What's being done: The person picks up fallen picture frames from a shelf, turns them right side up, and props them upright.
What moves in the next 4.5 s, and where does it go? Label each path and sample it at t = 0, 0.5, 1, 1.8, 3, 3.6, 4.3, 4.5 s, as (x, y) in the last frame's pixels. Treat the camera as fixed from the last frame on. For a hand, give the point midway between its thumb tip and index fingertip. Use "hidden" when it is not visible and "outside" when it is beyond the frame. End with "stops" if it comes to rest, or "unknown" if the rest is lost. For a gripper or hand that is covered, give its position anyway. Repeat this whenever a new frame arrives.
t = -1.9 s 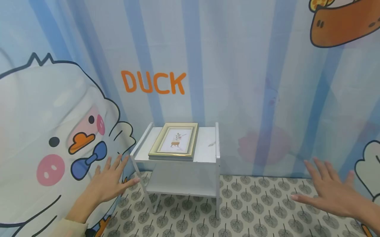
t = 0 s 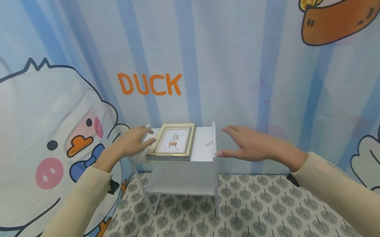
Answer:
gold picture frame with plant print: (173, 141) (173, 141) (173, 141) (172, 142) (172, 130) (175, 125) stops
left hand: (156, 135) (159, 132) (162, 132) (164, 132) (158, 119) (158, 116) (156, 118) (156, 119)
right hand: (217, 138) (199, 138) (191, 131) (190, 139) (186, 128) (191, 116) (194, 118) (194, 118)

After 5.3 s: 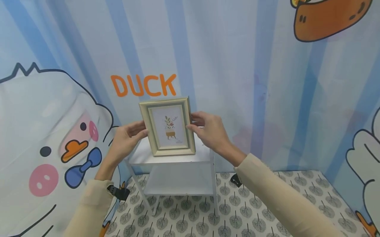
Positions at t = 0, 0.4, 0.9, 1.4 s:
left hand: (152, 125) (151, 128) (154, 129) (159, 131)
right hand: (188, 121) (188, 119) (189, 114) (189, 111)

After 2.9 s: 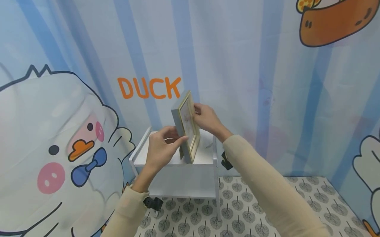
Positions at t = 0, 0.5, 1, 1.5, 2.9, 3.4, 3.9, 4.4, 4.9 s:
gold picture frame with plant print: (186, 127) (189, 129) (189, 130) (189, 130) (188, 132) (184, 133) (180, 132) stops
left hand: (185, 134) (188, 134) (188, 134) (184, 131) (181, 139) (174, 137) (168, 137) (167, 138) (166, 140)
right hand: (190, 109) (195, 96) (179, 100) (175, 107) (175, 107) unknown

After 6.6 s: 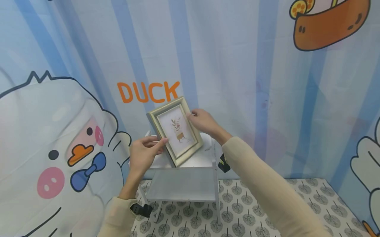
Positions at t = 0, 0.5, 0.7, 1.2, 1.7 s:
left hand: (165, 137) (158, 135) stops
right hand: (188, 114) (190, 120) (191, 123) (193, 126) (198, 128)

